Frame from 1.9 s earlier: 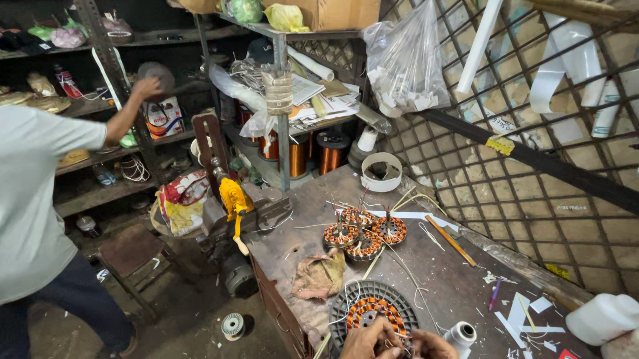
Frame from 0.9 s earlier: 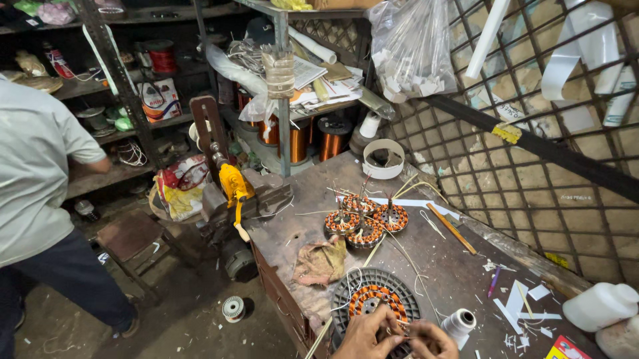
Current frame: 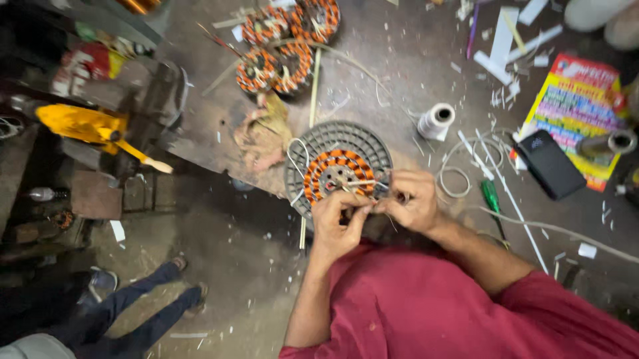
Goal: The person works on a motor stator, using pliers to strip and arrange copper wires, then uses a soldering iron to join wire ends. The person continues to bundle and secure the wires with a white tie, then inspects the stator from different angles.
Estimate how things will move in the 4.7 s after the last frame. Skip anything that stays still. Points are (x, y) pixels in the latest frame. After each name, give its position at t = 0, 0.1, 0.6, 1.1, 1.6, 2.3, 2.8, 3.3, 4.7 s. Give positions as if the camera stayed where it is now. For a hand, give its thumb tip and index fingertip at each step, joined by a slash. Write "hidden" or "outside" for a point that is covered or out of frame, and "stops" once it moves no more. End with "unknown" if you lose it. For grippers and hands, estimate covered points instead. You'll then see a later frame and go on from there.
copper-wound motor stator with lead wires: (338, 178) (341, 179) (351, 184) (351, 181) (343, 186) (348, 185) (352, 185) stops
brass-handled scissors: hidden hidden (465, 242) (465, 242) (465, 242) (429, 240) (424, 241) (424, 242) (432, 234)
left hand: (368, 204)/(359, 203) (370, 206)/(362, 203) (380, 209)/(367, 206) (390, 210)/(384, 202) (376, 223)/(373, 220) (370, 232)/(369, 227) (374, 232)/(371, 228) (379, 233)/(376, 230) (390, 251)/(392, 244)
right hand: (378, 202)/(390, 197) (380, 216)/(386, 198) (386, 210)/(392, 201) (388, 212)/(409, 210) (440, 214)/(448, 202) (402, 249)/(391, 231) (395, 240)/(389, 234) (390, 239)/(389, 234) (395, 238)/(392, 235)

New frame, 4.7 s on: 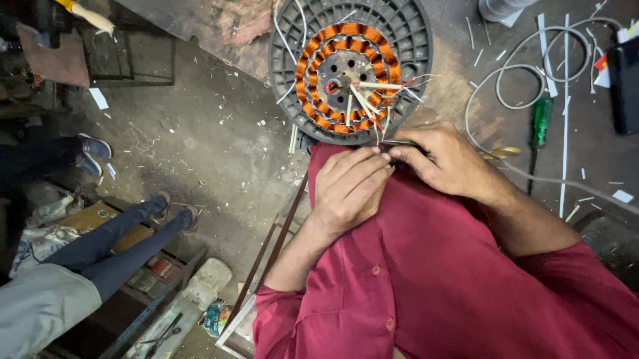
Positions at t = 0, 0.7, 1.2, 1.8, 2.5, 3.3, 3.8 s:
copper-wound motor stator with lead wires: (347, 79) (344, 83) (340, 85) (346, 90) (342, 85) (340, 94) (343, 95)
brass-handled scissors: (444, 150) (451, 154) (452, 154) (463, 138) (456, 136) (449, 135) (447, 140)
left hand: (384, 172)/(388, 167) (399, 184)/(408, 175) (404, 142)/(406, 120) (410, 176)/(419, 162) (427, 165)/(434, 158) (421, 192)/(427, 178) (420, 190)/(428, 178)
right hand: (395, 153)/(392, 148) (405, 155)/(409, 151) (417, 153)/(407, 139) (411, 148)/(407, 147) (429, 137)/(428, 138) (416, 152)/(400, 146) (415, 151)/(409, 151)

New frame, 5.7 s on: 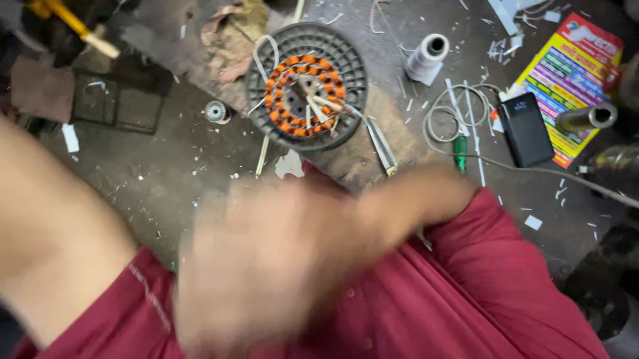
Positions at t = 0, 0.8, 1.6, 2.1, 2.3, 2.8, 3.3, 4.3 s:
copper-wound motor stator with lead wires: (305, 96) (305, 96) (305, 96) (325, 130) (319, 138) (314, 149) (318, 150) (329, 145)
left hand: (292, 92)/(309, 65) (409, 253)/(423, 245) (319, 177)/(287, 148) (350, 199)/(338, 177) (345, 180)/(342, 165) (338, 172)/(332, 166) (330, 169)/(326, 162) (331, 187)/(348, 176)
right hand: (241, 274)/(239, 254) (369, 1)/(389, 0) (413, 127)/(417, 109) (383, 185)/(374, 164) (365, 179)/(359, 167) (355, 167)/(353, 157) (342, 169)/(345, 158) (362, 181)/(361, 170)

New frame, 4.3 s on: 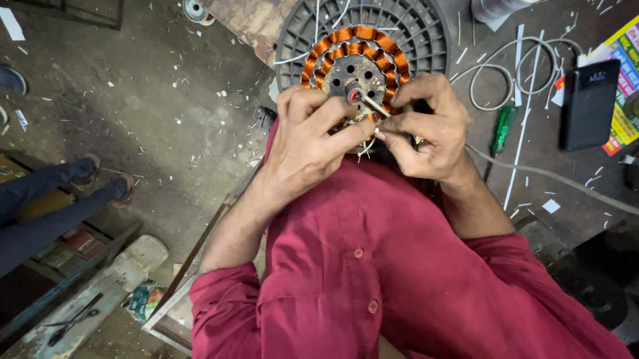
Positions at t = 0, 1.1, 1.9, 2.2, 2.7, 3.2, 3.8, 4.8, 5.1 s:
copper-wound motor stator with lead wires: (355, 81) (349, 92) (339, 89) (338, 91) (345, 93) (350, 94) (363, 90) (348, 79) (343, 80)
left hand: (342, 135)/(370, 128) (326, 129)/(306, 87) (354, 149)/(345, 139) (340, 139)/(335, 127) (345, 140)/(342, 126) (354, 134)/(356, 119) (361, 141)/(388, 133) (347, 126)/(345, 114) (343, 119)/(345, 113)
right hand: (382, 134)/(386, 122) (394, 153)/(442, 92) (402, 120)/(397, 107) (365, 137)/(361, 119) (365, 126)/(366, 113) (369, 139)/(378, 121) (392, 141)/(398, 126) (368, 120)/(377, 111) (361, 122)/(366, 110)

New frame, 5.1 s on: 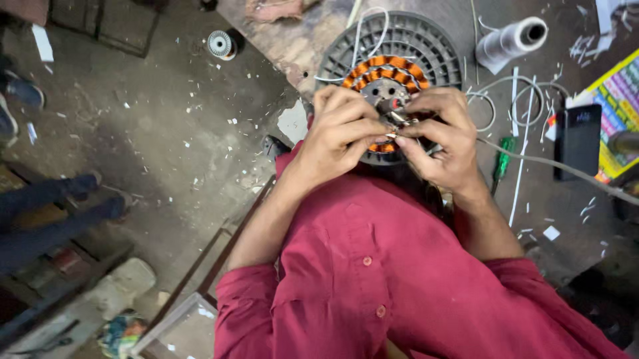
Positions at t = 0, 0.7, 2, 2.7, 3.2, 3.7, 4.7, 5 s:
copper-wound motor stator with lead wires: (386, 102) (390, 96) (403, 98) (399, 96) (396, 97) (403, 105) (398, 94) (401, 94)
left hand: (383, 135)/(386, 130) (393, 141)/(394, 124) (412, 132)/(412, 121) (401, 147)/(410, 134) (398, 144)/(416, 136) (402, 163)/(362, 100) (402, 133)/(412, 118) (402, 127)/(411, 113)
right hand: (397, 140)/(404, 129) (401, 139)/(409, 123) (407, 147)/(420, 130) (422, 154)/(425, 142) (420, 155)/(426, 142) (448, 143)/(462, 102) (410, 144)/(419, 129) (407, 131)/(417, 121)

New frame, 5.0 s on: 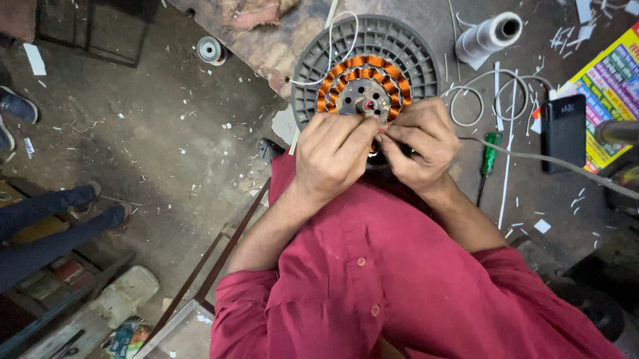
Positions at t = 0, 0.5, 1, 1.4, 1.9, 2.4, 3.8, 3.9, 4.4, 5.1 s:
left hand: (369, 134)/(373, 120) (376, 149)/(381, 138) (374, 160)/(384, 150) (373, 156)/(381, 150) (372, 155)/(383, 148) (395, 185)/(387, 141) (354, 111)/(368, 87) (375, 108)/(377, 89) (371, 101)/(369, 86) (396, 109)/(381, 100)
right hand: (377, 137)/(384, 127) (391, 153)/(392, 145) (390, 159)/(397, 148) (388, 164)/(394, 147) (389, 160)/(394, 145) (389, 155)/(401, 133) (391, 117)/(402, 117) (390, 117)/(400, 115) (386, 114)/(397, 109) (379, 125)/(386, 108)

